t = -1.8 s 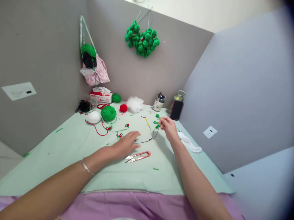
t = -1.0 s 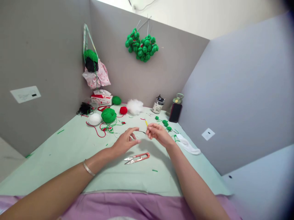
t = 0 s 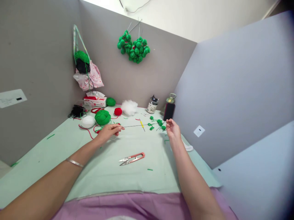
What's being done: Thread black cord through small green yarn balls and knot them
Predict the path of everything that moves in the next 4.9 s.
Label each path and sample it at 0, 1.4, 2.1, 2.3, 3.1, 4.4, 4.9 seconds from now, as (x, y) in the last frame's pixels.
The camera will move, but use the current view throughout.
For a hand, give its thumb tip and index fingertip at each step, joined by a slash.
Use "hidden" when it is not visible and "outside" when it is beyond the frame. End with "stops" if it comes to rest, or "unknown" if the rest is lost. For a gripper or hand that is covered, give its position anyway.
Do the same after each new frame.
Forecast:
black cord: (143, 125) (136, 139) (133, 139) (135, 137) (135, 132) (130, 138) (131, 140)
left hand: (123, 128)/(124, 130) (127, 129)/(126, 131) (132, 136)/(133, 138) (134, 136)/(134, 140) (134, 135)/(135, 140) (130, 131)/(129, 134) (131, 138)/(132, 142)
right hand: (170, 117)/(172, 120) (136, 129)/(138, 131) (144, 129)/(144, 126) (161, 116)/(162, 114) (164, 111)/(173, 111) (131, 136)/(131, 140) (133, 136)/(132, 140)

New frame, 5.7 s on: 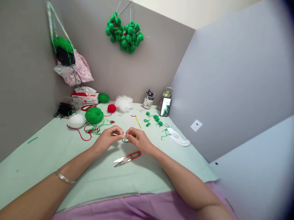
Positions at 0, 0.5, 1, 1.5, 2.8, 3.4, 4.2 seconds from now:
black cord: (125, 139) (126, 139) (127, 138) (128, 138) (128, 139) (129, 136) (135, 116)
left hand: (126, 137)/(121, 137) (120, 130)/(116, 128) (121, 131)/(121, 129) (121, 131)/(119, 133) (114, 122)/(113, 124) (113, 121)/(112, 123) (108, 118)/(106, 120)
right hand: (127, 136)/(127, 138) (129, 135)/(129, 138) (130, 133)/(130, 135) (131, 133)/(129, 127) (135, 134)/(133, 138) (139, 128)/(138, 128) (166, 113)/(167, 113)

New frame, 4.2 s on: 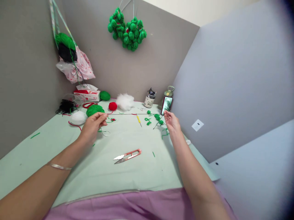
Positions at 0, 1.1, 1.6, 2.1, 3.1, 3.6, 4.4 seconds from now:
black cord: (136, 114) (143, 137) (133, 143) (133, 144) (130, 142) stops
small green yarn ball: (161, 122) (161, 122) (128, 129) (125, 127) (121, 125) (122, 126) (125, 129)
left hand: (109, 115)/(107, 117) (129, 141)/(127, 144) (127, 132)/(127, 126) (127, 132)/(127, 129) (120, 124)/(121, 124) (121, 124)/(121, 125) (125, 127)/(124, 126)
right hand: (167, 112)/(168, 112) (159, 122)/(159, 123) (131, 128)/(129, 131) (128, 131)/(128, 129) (131, 130)/(129, 132) (130, 133)/(129, 137) (130, 133)/(129, 137)

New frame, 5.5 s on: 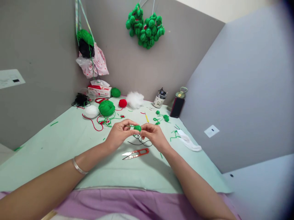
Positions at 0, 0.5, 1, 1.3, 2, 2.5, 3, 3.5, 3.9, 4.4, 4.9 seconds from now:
black cord: (141, 141) (142, 141) (141, 142) (145, 130) (142, 137) (143, 140) (143, 138) (139, 139) (136, 142) stops
small green yarn ball: (137, 128) (138, 129) (138, 134) (138, 136) (136, 131) (135, 132) (138, 130) (136, 125) (134, 123) (136, 124) (137, 125)
left hand: (140, 131)/(138, 127) (139, 131)/(137, 128) (141, 136)/(141, 135) (142, 136)/(141, 137) (138, 126)/(142, 130) (138, 127)/(140, 130) (140, 133)/(140, 129) (137, 129)/(137, 123) (136, 127)/(135, 120) (136, 127)/(136, 121) (138, 127)/(136, 124)
right hand: (139, 132)/(139, 132) (142, 132)/(138, 126) (140, 131)/(140, 134) (159, 115)/(160, 116) (148, 124)/(143, 127) (147, 124)/(147, 131) (149, 122)/(149, 128) (141, 134)/(135, 135) (145, 128)/(140, 129) (140, 131)/(139, 134) (140, 130)/(140, 134)

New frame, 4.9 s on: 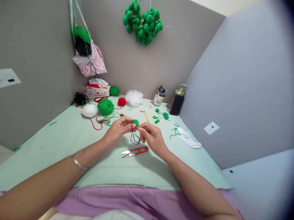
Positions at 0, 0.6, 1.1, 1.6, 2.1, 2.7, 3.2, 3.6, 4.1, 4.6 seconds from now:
black cord: (135, 138) (134, 138) (134, 138) (137, 137) (151, 128) (152, 127) (136, 136) stops
small green yarn ball: (136, 123) (136, 123) (134, 124) (136, 130) (135, 136) (137, 128) (134, 123) stops
left hand: (136, 125)/(135, 122) (137, 127)/(135, 122) (136, 128)/(135, 124) (137, 134)/(139, 130) (135, 139)/(140, 138) (138, 131)/(140, 126) (134, 126)/(136, 120) (135, 126)/(135, 120) (135, 126)/(134, 121) (135, 126)/(134, 122)
right hand: (139, 128)/(138, 132) (137, 127)/(141, 131) (139, 127)/(142, 127) (147, 122)/(147, 124) (186, 105)/(187, 109) (175, 107)/(176, 107) (138, 132)/(139, 134) (140, 131)/(140, 133) (140, 131)/(140, 133) (138, 129)/(138, 131)

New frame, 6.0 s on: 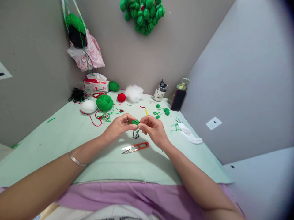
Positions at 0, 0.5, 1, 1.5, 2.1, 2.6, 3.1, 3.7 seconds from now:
black cord: (136, 133) (139, 135) (137, 138) (141, 130) (149, 126) (140, 133) (139, 133) (138, 134)
small green yarn ball: (136, 122) (138, 129) (136, 127) (136, 130) (136, 125) stops
left hand: (138, 126)/(136, 122) (141, 131)/(141, 127) (139, 128)/(140, 127) (140, 129)/(141, 130) (137, 125)/(141, 123) (136, 123)/(138, 120) (136, 125)/(138, 121) (138, 128)/(138, 123)
right hand: (138, 124)/(141, 125) (143, 121)/(144, 122) (140, 125)/(140, 127) (156, 112)/(156, 115) (165, 108)/(164, 108) (146, 124)/(141, 125) (146, 125)/(142, 128) (142, 125)/(140, 126)

